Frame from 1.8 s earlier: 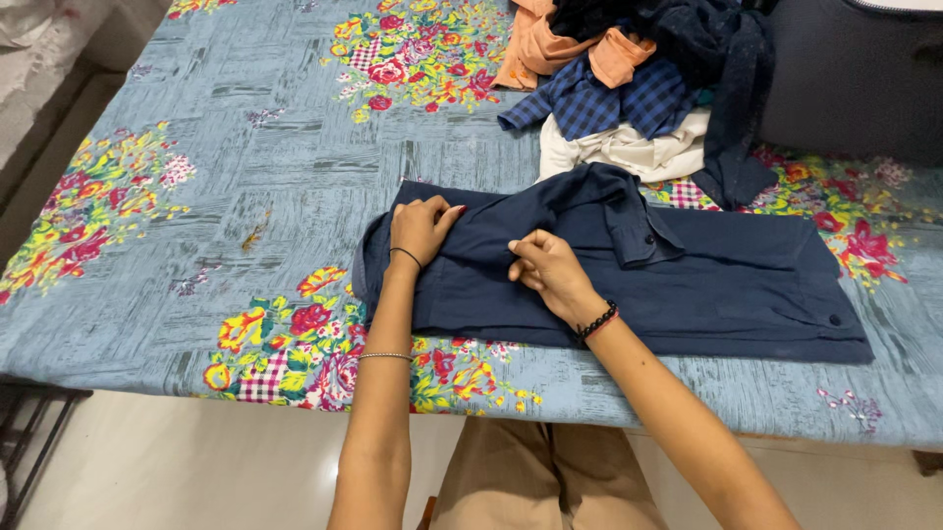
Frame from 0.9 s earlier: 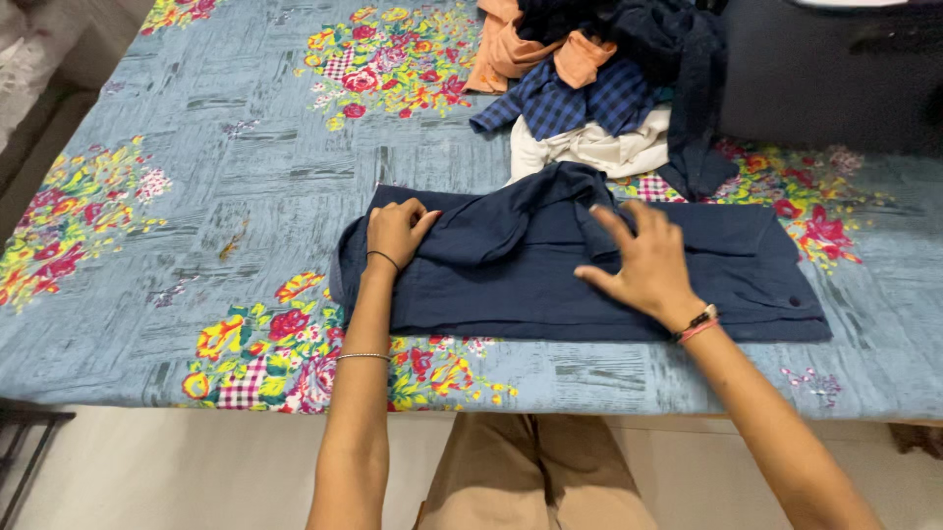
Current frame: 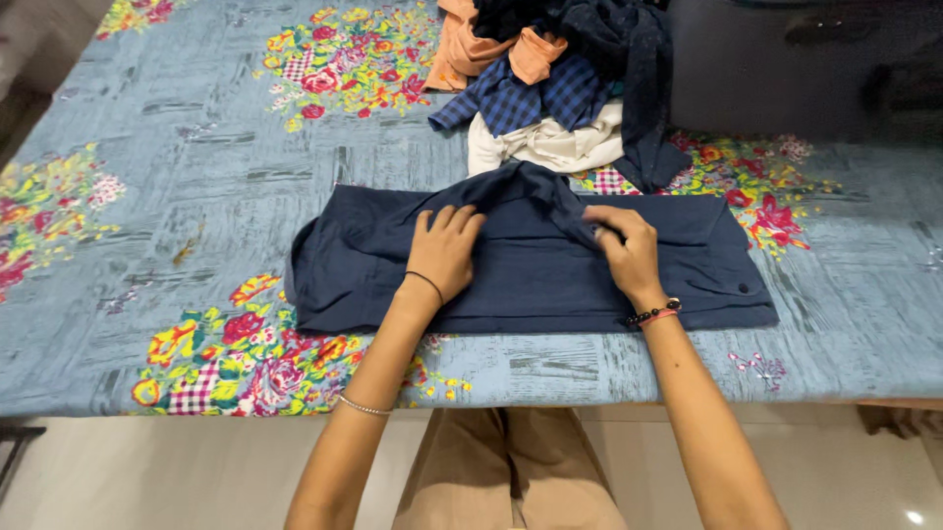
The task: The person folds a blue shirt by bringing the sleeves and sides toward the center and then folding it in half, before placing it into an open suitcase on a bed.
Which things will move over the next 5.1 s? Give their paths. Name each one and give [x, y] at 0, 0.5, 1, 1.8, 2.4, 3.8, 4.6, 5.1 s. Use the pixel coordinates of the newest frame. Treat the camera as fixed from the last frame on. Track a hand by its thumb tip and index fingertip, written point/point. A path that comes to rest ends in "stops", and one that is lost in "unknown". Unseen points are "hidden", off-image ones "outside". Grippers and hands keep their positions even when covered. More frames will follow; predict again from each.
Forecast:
left hand: [467, 250]/[479, 218] [436, 241]/[448, 206] [432, 236]/[437, 225] [483, 264]/[455, 276] [470, 252]/[454, 258] [410, 240]/[402, 219] [344, 189]/[330, 179] [334, 185]/[326, 186]
right hand: [602, 231]/[590, 214] [594, 232]/[613, 226] [608, 206]/[619, 176] [701, 181]/[706, 156] [687, 204]/[709, 172] [447, 250]/[434, 231] [409, 280]/[396, 238] [409, 279]/[397, 239]

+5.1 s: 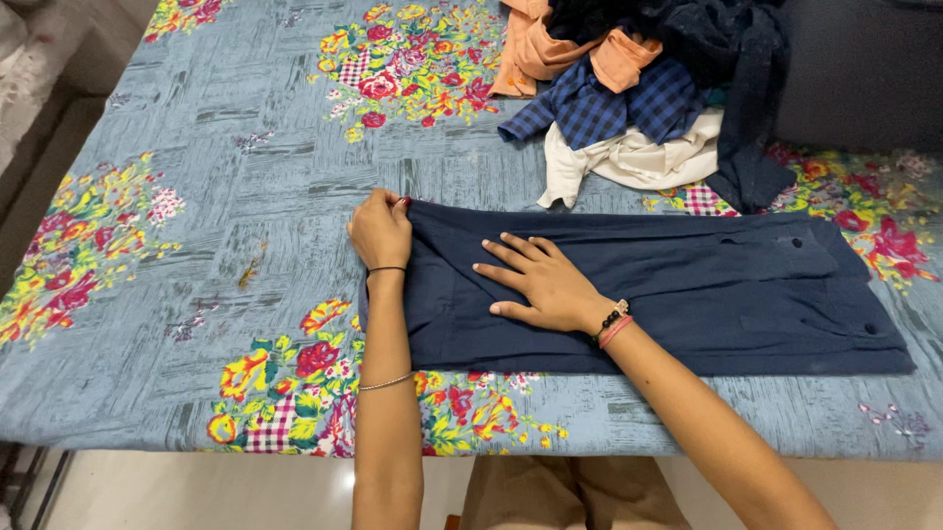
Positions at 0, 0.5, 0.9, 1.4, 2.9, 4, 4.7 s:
left hand: [401, 202]/[393, 203] [413, 215]/[401, 202] [389, 260]/[356, 265] [364, 257]/[361, 246] [466, 318]/[442, 296] [520, 318]/[516, 297] [575, 317]/[563, 308]
right hand: [493, 311]/[478, 266] [492, 309]/[477, 268] [492, 309]/[477, 268] [490, 310]/[477, 269] [493, 311]/[483, 271] [586, 366]/[576, 331] [688, 317]/[687, 309]

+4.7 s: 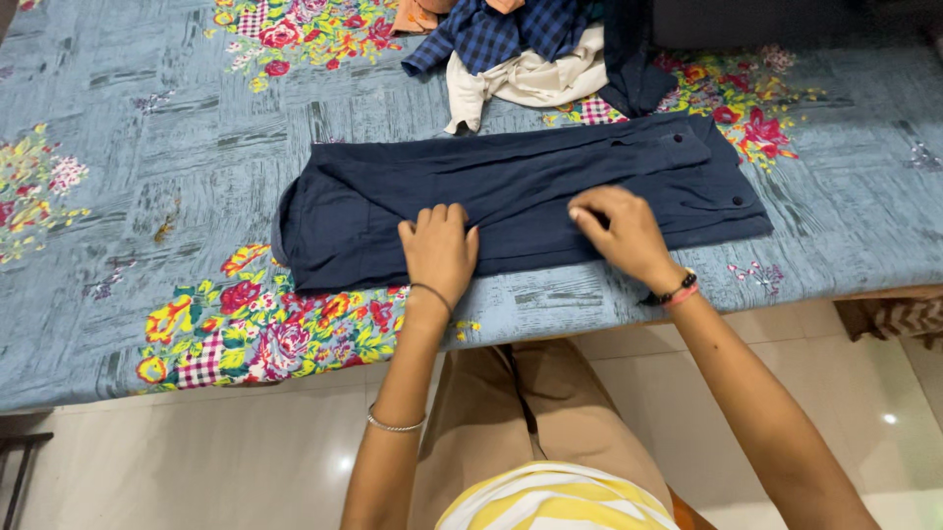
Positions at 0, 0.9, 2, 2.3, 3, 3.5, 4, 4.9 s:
left hand: [478, 229]/[465, 222] [551, 196]/[547, 191] [547, 193]/[506, 160] [548, 193]/[507, 164] [548, 192]/[515, 168] [533, 184]/[503, 162] [466, 173]/[421, 152] [362, 170]/[331, 152]
right hand: [575, 215]/[575, 210] [684, 150]/[700, 151] [631, 155]/[646, 122] [645, 151]/[670, 113] [565, 171]/[567, 143] [557, 173]/[563, 139] stops

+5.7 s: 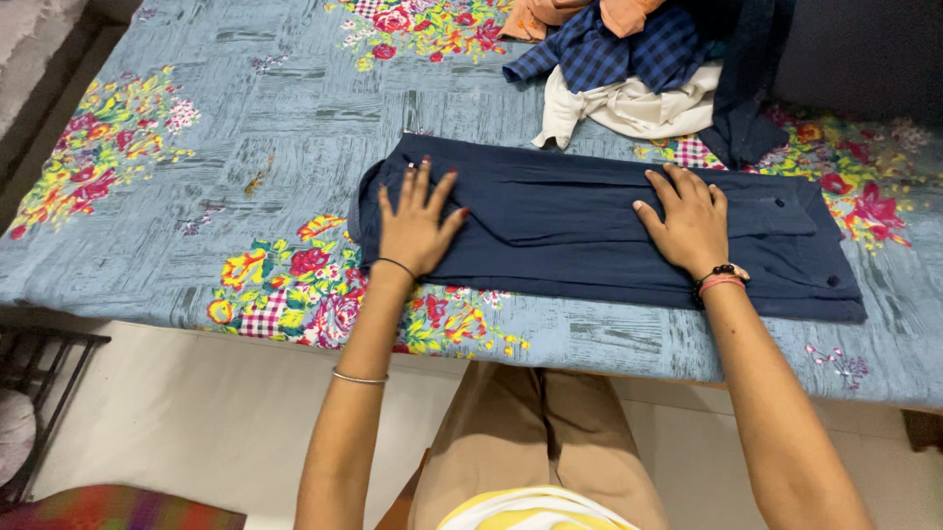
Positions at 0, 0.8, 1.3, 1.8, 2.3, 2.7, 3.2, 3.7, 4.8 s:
navy blue button-up shirt: [601, 227] [600, 227] [594, 225] [585, 222] [587, 219] [581, 221] [585, 226] [582, 215] [479, 210]
left hand: [464, 213]/[451, 171] [511, 214]/[495, 166] [538, 242]/[517, 189] [519, 239]/[525, 220] [627, 213]/[615, 179] [655, 199]/[645, 161] [660, 204]/[649, 167] [660, 204]/[646, 164] [343, 186]/[348, 155]
right hand: [637, 206]/[651, 172] [638, 207]/[651, 172] [639, 209]/[652, 172] [730, 249]/[765, 205] [736, 217]/[782, 179] [796, 214]/[852, 235] [793, 214]/[809, 214] [809, 153]/[819, 122] [414, 151]/[424, 130]

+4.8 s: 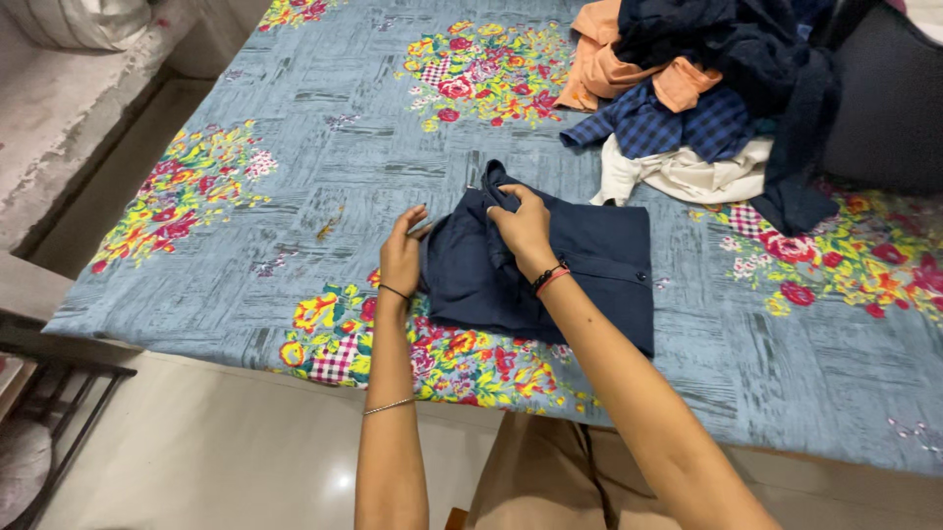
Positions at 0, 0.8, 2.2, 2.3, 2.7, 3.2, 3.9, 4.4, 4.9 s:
navy blue button-up shirt: [545, 266] [535, 268] [534, 269] [535, 271] [560, 264] [713, 285] [722, 285] [723, 286] [732, 279]
left hand: [416, 236]/[424, 208] [414, 232]/[423, 226] [554, 334]/[562, 301] [584, 353]/[610, 321] [645, 342]/[663, 310] [825, 375]/[866, 340] [632, 261]/[616, 257] [623, 266]/[631, 245] [598, 268]/[615, 246]
right hand: [491, 209]/[500, 190] [430, 224]/[448, 210] [642, 246]/[643, 263] [630, 241]/[635, 258] [671, 224]/[675, 207] [826, 238]/[841, 211] [790, 270]/[811, 244] [791, 258]/[810, 232] [811, 305]/[832, 267]

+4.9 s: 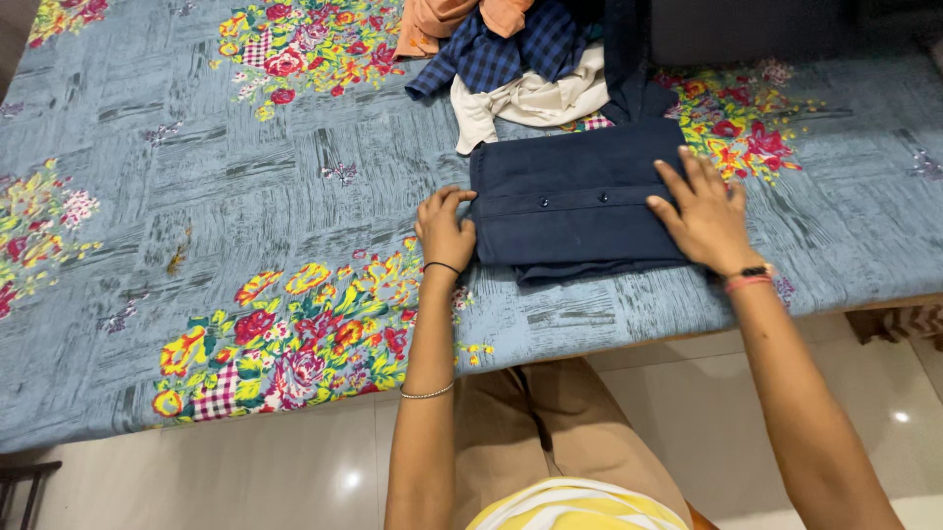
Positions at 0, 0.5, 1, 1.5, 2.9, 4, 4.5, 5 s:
navy blue button-up shirt: [582, 200] [594, 210] [589, 209] [594, 205] [602, 207] [594, 205] [595, 209] [573, 207]
left hand: [464, 224]/[472, 198] [561, 267]/[564, 225] [514, 279]/[544, 258] [566, 210]/[574, 193] [531, 185]/[518, 150] [582, 178]/[576, 160] [529, 162]/[541, 145] [535, 166]/[550, 145]
right hand: [652, 205]/[661, 164] [618, 238]/[623, 185] [649, 241]/[669, 194] [650, 183]/[653, 182] [693, 174]/[688, 162] [696, 165]/[702, 161] [696, 188]/[696, 196] [632, 160]/[636, 126]

